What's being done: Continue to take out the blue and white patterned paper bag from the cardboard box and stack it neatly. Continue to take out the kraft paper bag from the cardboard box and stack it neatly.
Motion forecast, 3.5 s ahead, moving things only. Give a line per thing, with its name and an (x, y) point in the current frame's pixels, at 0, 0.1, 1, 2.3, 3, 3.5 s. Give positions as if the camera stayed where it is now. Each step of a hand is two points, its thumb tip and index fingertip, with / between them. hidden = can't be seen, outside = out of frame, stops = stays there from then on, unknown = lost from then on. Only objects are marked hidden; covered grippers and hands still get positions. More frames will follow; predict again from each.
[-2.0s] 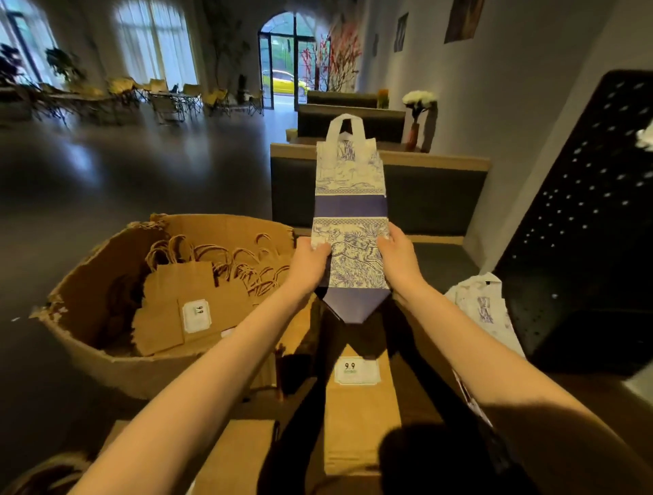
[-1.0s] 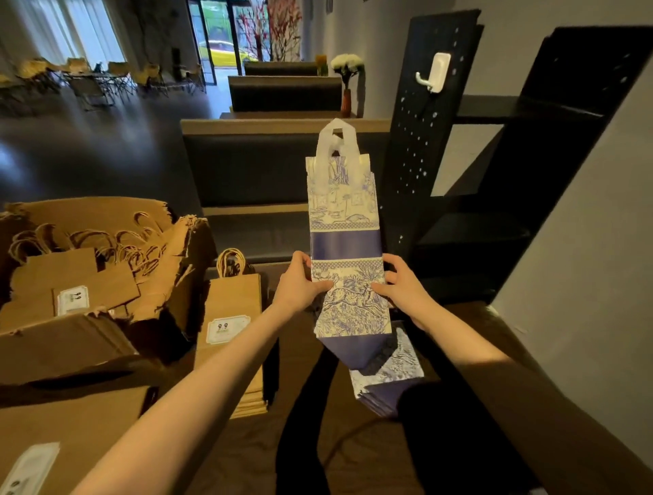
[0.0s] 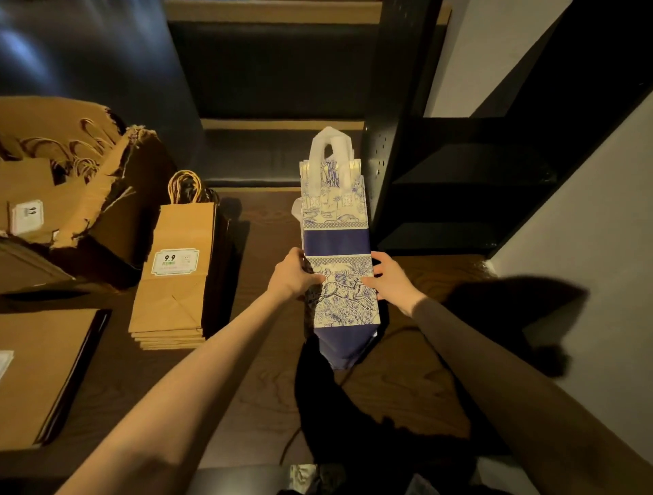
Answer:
blue and white patterned bags: (339, 253) (338, 258) (336, 262) (371, 229) stops
left hand: (327, 276)/(306, 258) (326, 281)/(305, 264) (325, 284)/(308, 265) (109, 174)/(123, 186) outside outside
right hand: (362, 279)/(368, 255) (360, 283)/(368, 258) (358, 286)/(368, 263) (183, 168)/(184, 173) outside outside

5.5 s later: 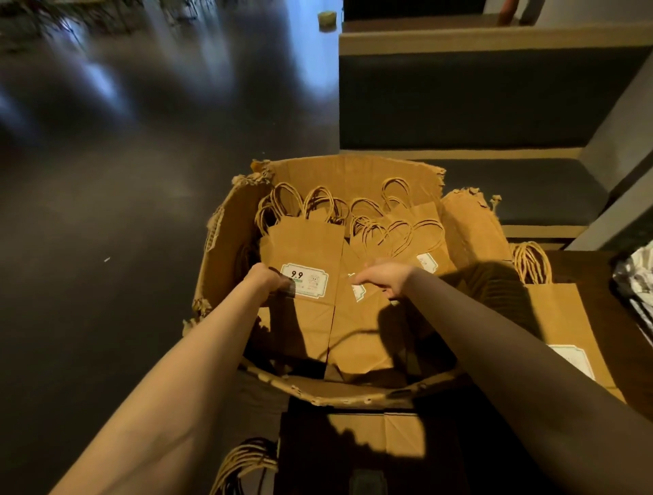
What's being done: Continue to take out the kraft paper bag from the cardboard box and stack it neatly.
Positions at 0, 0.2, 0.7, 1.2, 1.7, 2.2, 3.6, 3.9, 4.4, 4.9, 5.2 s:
bunch of kraft paper bags: (304, 286) (300, 284) (341, 238) (378, 208) (382, 198) (317, 215) (298, 243) (296, 241) (293, 244) (296, 251) (328, 236)
left hand: (289, 286)/(272, 280) (284, 283)/(270, 278) (323, 233)/(314, 234) (318, 208)/(325, 193) (348, 195)/(347, 188) (290, 210)/(290, 199) (277, 238)/(276, 228) (273, 236)/(273, 226) (267, 238)/(264, 232) (268, 245)/(269, 240) (275, 240)/(287, 239)
right hand: (350, 279)/(356, 279) (333, 282)/(354, 265) (379, 246)/(378, 227) (452, 181)/(450, 170) (417, 176)/(419, 154) (409, 205)/(393, 206) (356, 282)/(369, 256) (345, 271)/(361, 250) (344, 285)/(360, 259) (412, 207)/(416, 186) (372, 224)/(381, 201)

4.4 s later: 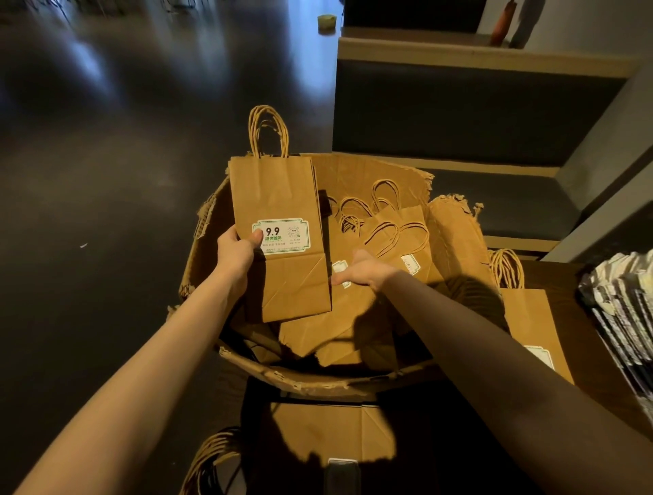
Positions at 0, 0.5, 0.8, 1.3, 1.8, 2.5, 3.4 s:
bunch of kraft paper bags: (283, 237) (286, 244) (318, 230) (314, 240) (325, 231) (354, 198) outside
left hand: (258, 229)/(256, 223) (259, 235)/(260, 231) (266, 231)/(278, 231) (288, 243)/(287, 223) (300, 228)/(299, 215) (311, 192)/(320, 202) (635, 266)/(610, 273)
right hand: (330, 280)/(347, 256) (401, 206)/(406, 187) (362, 220)/(372, 199) (330, 217)/(345, 202) (344, 222)/(349, 213) (387, 192)/(384, 183) outside

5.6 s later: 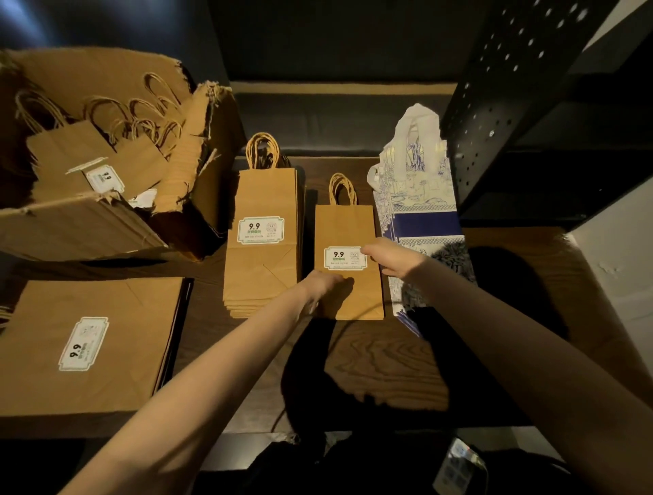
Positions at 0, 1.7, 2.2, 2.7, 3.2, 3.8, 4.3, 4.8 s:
bunch of kraft paper bags: (347, 260) (266, 216) stops
bunch of kraft paper bags: (100, 176) (100, 176) (100, 176) (92, 180) (85, 183) (48, 140) (13, 91) (28, 111)
left hand: (346, 281)/(346, 290) (12, 112)/(22, 121) (42, 114)/(50, 119) (41, 120)/(47, 124) (45, 124)/(51, 128) (55, 130)/(46, 122) (27, 106)/(36, 104) (41, 118)/(55, 128)
right hand: (363, 249)/(363, 252) (125, 134)/(119, 141) (156, 152)/(156, 147) (136, 170)/(169, 166) (131, 177)/(164, 170) (94, 118)/(102, 126) (77, 76)/(82, 66) (67, 96)/(86, 82)

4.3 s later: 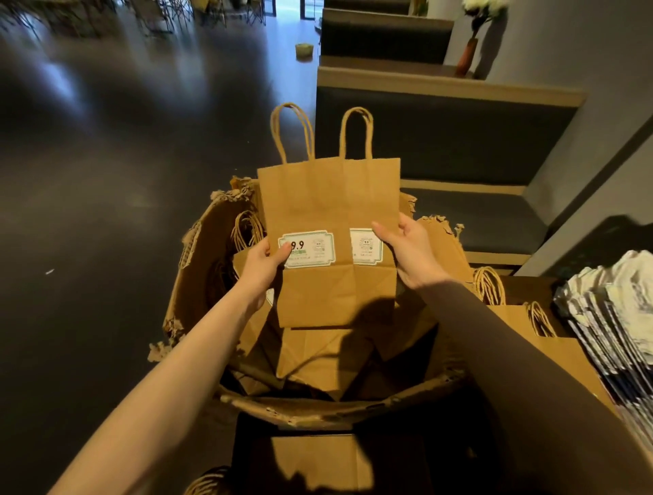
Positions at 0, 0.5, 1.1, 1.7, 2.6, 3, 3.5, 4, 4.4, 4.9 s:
bunch of kraft paper bags: (330, 245) (331, 263) (355, 261) (353, 260) (349, 246) (368, 247) (391, 228) (390, 236) (399, 238) (445, 241)
left hand: (290, 243)/(294, 239) (302, 255)/(308, 264) (262, 282)/(255, 291) (266, 287)/(255, 288) (295, 209)/(300, 204) (307, 209)/(308, 214) (310, 279)/(295, 270) (309, 304)/(293, 268) (304, 272)/(294, 260) (282, 223)/(282, 213)
right hand: (371, 226)/(369, 214) (345, 240)/(353, 223) (369, 236)/(375, 225) (365, 241)/(370, 231) (399, 213)/(390, 203) (384, 219)/(388, 201) (409, 216)/(409, 210) (405, 228)/(409, 227) (416, 227)/(416, 217) (462, 217)/(463, 205)

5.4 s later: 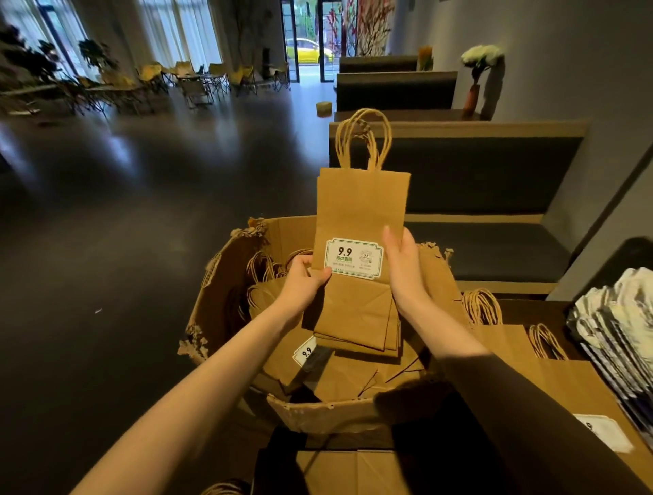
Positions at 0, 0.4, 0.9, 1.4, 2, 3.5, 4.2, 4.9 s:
bunch of kraft paper bags: (359, 258) (332, 264) (302, 274) (299, 277) (331, 267) outside outside (618, 411)
left hand: (329, 270)/(322, 262) (315, 267)/(314, 255) (288, 277)/(286, 267) (286, 278)/(283, 268) (294, 264)/(294, 251) (605, 285)/(609, 291) outside (614, 459)/(591, 451)
right hand: (383, 234)/(383, 227) (370, 238)/(361, 241) (386, 301)/(396, 279) (381, 272)/(382, 267) (364, 240)/(368, 229) outside outside (625, 399)/(629, 398)

